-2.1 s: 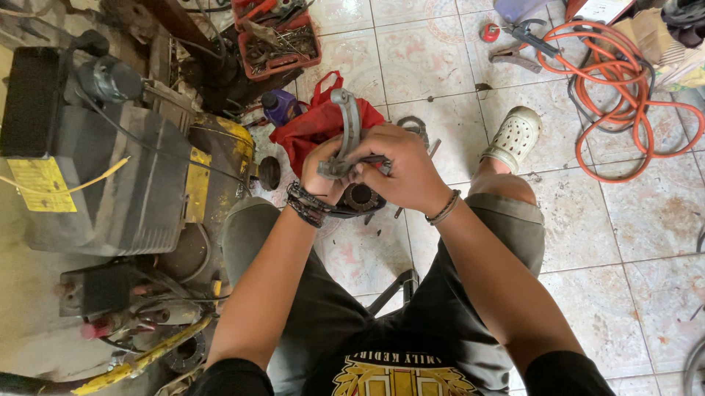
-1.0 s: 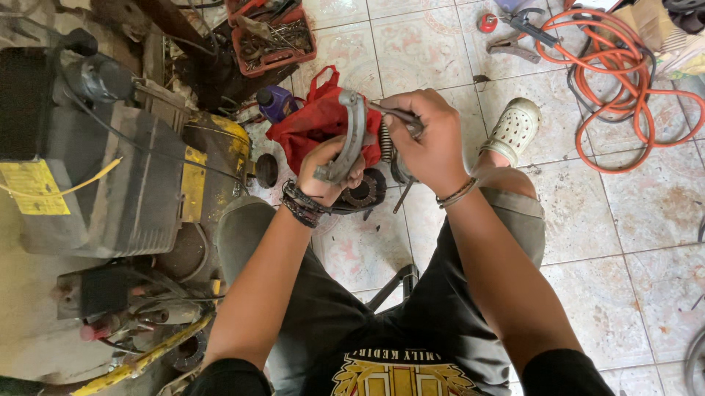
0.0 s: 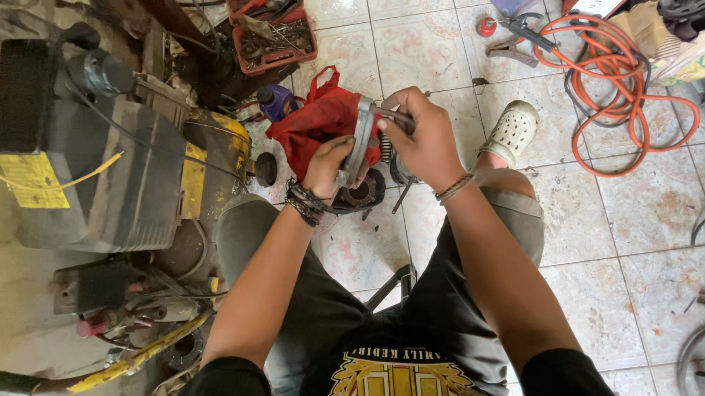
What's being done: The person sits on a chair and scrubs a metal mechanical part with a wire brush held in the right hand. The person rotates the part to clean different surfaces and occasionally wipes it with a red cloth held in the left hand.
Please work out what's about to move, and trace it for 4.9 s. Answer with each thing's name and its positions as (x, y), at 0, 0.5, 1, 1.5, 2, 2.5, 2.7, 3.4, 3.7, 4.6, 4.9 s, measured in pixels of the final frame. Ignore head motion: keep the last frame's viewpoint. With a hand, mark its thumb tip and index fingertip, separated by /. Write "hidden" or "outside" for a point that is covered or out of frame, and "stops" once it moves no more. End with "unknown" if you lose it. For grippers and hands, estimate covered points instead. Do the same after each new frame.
curved grey metal clutch shoe: (359, 141) (366, 149) (361, 145) (363, 146) (360, 143) (364, 146) (363, 144) (348, 139) (345, 143) (351, 139) (352, 136)
left hand: (352, 142)/(368, 142) (361, 149)/(371, 146) (357, 143)/(367, 139) (357, 145)/(368, 146) (355, 144)/(365, 145) (360, 148)/(370, 148) (354, 143)/(369, 145) (342, 141)/(374, 134) (341, 144)/(372, 139) (344, 136)/(355, 132) (344, 135)/(357, 133)
right hand: (384, 121)/(388, 106) (397, 104)/(399, 132) (388, 113)/(389, 132) (397, 104)/(393, 125) (389, 109)/(394, 103) (392, 104)/(394, 126) (384, 115)/(389, 115) (400, 102)/(395, 92) (402, 109)/(393, 102) (392, 111)/(395, 99) (397, 104)/(396, 125)

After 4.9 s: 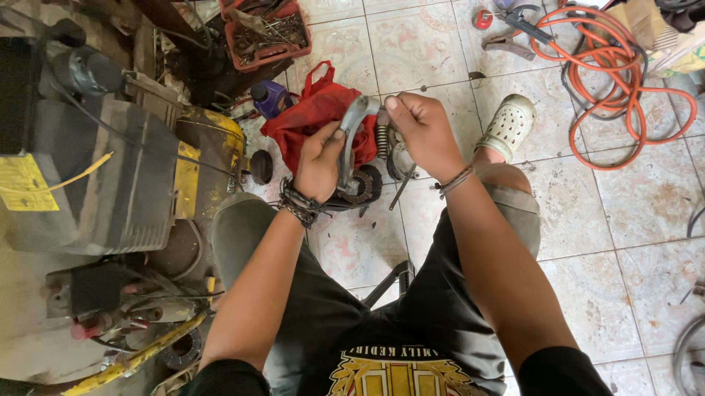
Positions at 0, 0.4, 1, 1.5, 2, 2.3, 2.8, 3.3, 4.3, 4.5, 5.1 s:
curved grey metal clutch shoe: (347, 132) (348, 129) (348, 129) (366, 134) (379, 134) (370, 127) (388, 141) (347, 126) (328, 119) (327, 113) (334, 113)
thin flat metal file: (382, 109) (394, 116) (390, 118) hidden hidden hidden hidden (409, 104) (390, 103) (387, 101) (379, 95)
left hand: (338, 131)/(352, 128) (336, 131)/(349, 117) (334, 135)/(345, 116) (353, 143)/(362, 120) (364, 146)/(372, 122) (355, 136)/(364, 113) (376, 145)/(384, 128) (332, 126)/(345, 123) (325, 132)/(325, 119) (324, 132)/(325, 118) (332, 132)/(328, 121)
right hand: (392, 98)/(391, 120) (398, 93)/(394, 116) (390, 98)/(397, 123) (397, 106)/(410, 135) (411, 109)/(415, 143) (406, 118)/(403, 133) (404, 104)/(402, 132) (425, 95)/(418, 101) (405, 108)/(397, 88) (403, 106)/(389, 92) (383, 99)/(369, 97)

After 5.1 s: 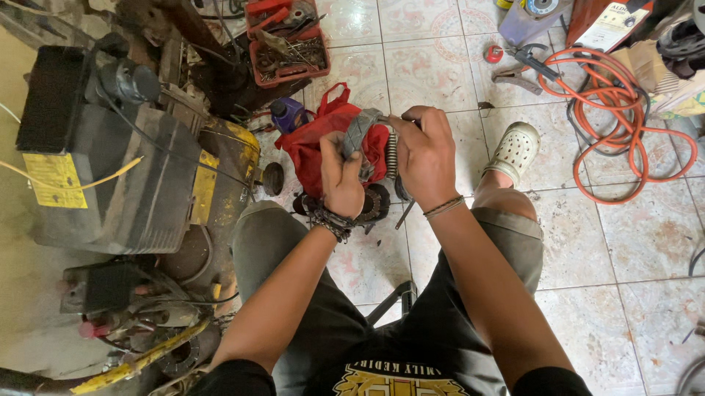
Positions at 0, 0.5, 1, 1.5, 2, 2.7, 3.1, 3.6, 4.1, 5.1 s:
curved grey metal clutch shoe: (356, 135) (361, 138) (362, 140) (367, 142) (369, 143) (366, 146) (365, 146) (365, 146) (365, 146) (372, 146)
thin flat metal file: (401, 122) (399, 129) (401, 131) (403, 135) (407, 135) (405, 134) (406, 137) (403, 142) (403, 140) (407, 136)
left hand: (352, 153)/(349, 142) (364, 152)/(356, 142) (361, 151)/(354, 139) (365, 152)/(359, 142) (365, 153)/(362, 142) (364, 155)/(358, 143) (361, 157)/(360, 147) (364, 157)/(358, 144) (361, 157)/(359, 145) (375, 156)/(365, 140)
right hand: (404, 126)/(391, 123) (407, 131)/(405, 124) (396, 129)/(398, 128) (395, 130)/(398, 136) (396, 133)/(403, 126) (397, 137)/(401, 131) (397, 140)/(403, 134) (397, 145)/(401, 146) (397, 139)/(398, 145) (399, 131)/(400, 126)

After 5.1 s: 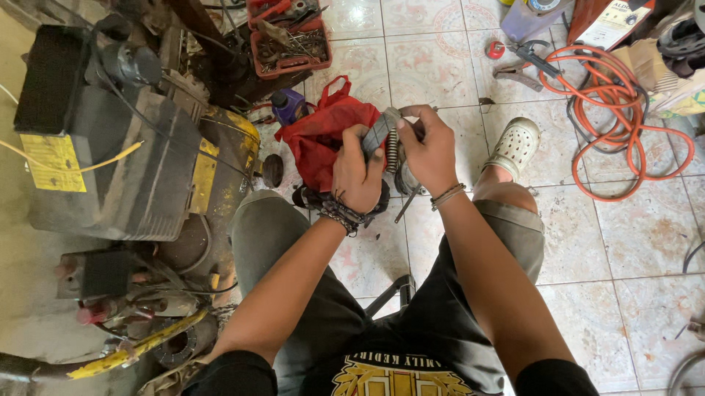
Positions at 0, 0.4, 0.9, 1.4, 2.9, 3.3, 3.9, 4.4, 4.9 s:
left hand: (378, 144)/(368, 128) (375, 147)/(365, 130) (373, 146)/(367, 131) (365, 139)/(362, 130) (369, 140)/(364, 130) (363, 137)/(358, 128) (362, 138)/(358, 130) (374, 138)/(368, 128) (377, 142)/(370, 131)
right hand: (402, 121)/(403, 115) (400, 128)/(408, 110) (403, 123)/(403, 125) (403, 124)/(403, 120) (403, 123)/(402, 126) (403, 128)/(402, 130) (401, 131)/(402, 132) (402, 127)/(406, 129) (402, 130)/(407, 130)

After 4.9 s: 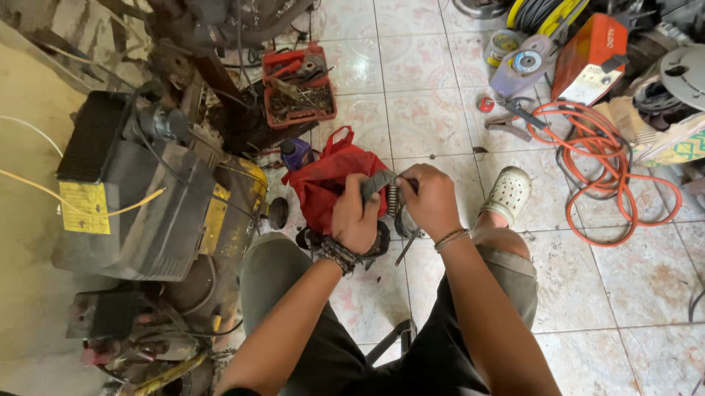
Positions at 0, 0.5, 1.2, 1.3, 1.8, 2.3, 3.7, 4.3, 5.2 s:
curved grey metal clutch shoe: (373, 185) (363, 180) (372, 190) (363, 183) (371, 188) (375, 187) (355, 170) (340, 184) (339, 186)
thin flat metal file: (408, 180) (405, 181) (406, 183) (405, 183) (408, 184) (410, 182) (395, 169) (426, 159) (414, 169)
left hand: (375, 192)/(369, 182) (362, 187)/(358, 181) (375, 195)/(369, 186) (363, 189)/(358, 181) (360, 185)/(355, 178) (376, 193)/(370, 183) (351, 177)/(352, 173) (334, 176)/(340, 168) (328, 179)/(342, 168)
right hand: (397, 181)/(402, 181) (402, 178)/(402, 183) (397, 185)/(401, 186) (403, 180)/(403, 184) (399, 180)/(400, 184) (404, 178)/(403, 185) (398, 171)/(397, 171) (433, 160)/(435, 161) (421, 169)/(421, 162)

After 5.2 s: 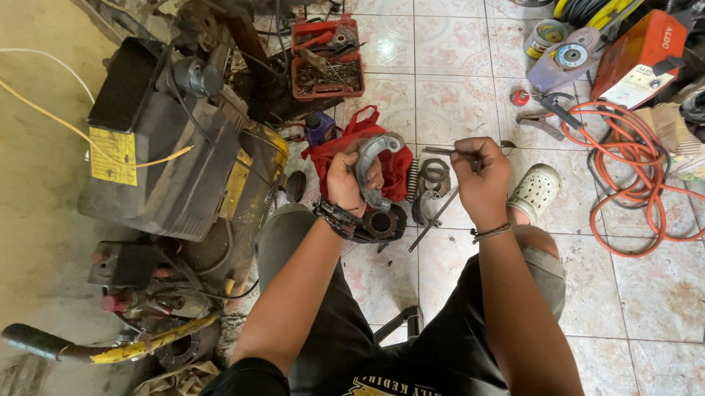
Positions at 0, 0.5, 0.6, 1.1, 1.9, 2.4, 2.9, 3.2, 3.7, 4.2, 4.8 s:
curved grey metal clutch shoe: (365, 164) (343, 152) (346, 151) (356, 149) (360, 153) (344, 149) (352, 153) (353, 155) (347, 152) (350, 153) (355, 157)
thin flat metal file: (449, 153) (422, 169) (413, 171) (396, 178) (403, 183) (410, 168) (401, 182) (401, 184) (426, 166) (400, 174) (418, 169)
left hand: (354, 155)/(369, 145) (331, 151)/(337, 141) (336, 153)/(350, 147) (350, 152)/(358, 152) (357, 156)/(359, 150) (340, 151)/(341, 148) (348, 154)/(349, 151) (349, 155)/(352, 151) (343, 153)/(346, 149) (345, 154)/(347, 150) (348, 153)/(355, 149)
right hand: (457, 153)/(458, 146) (426, 166)/(422, 162) (418, 171)/(411, 165) (404, 179)/(396, 174) (409, 187)/(404, 167) (418, 172)/(414, 149) (405, 183)/(401, 164) (396, 187)/(389, 162) (429, 170)/(426, 151) (410, 180)/(405, 159) (421, 173)/(415, 155)

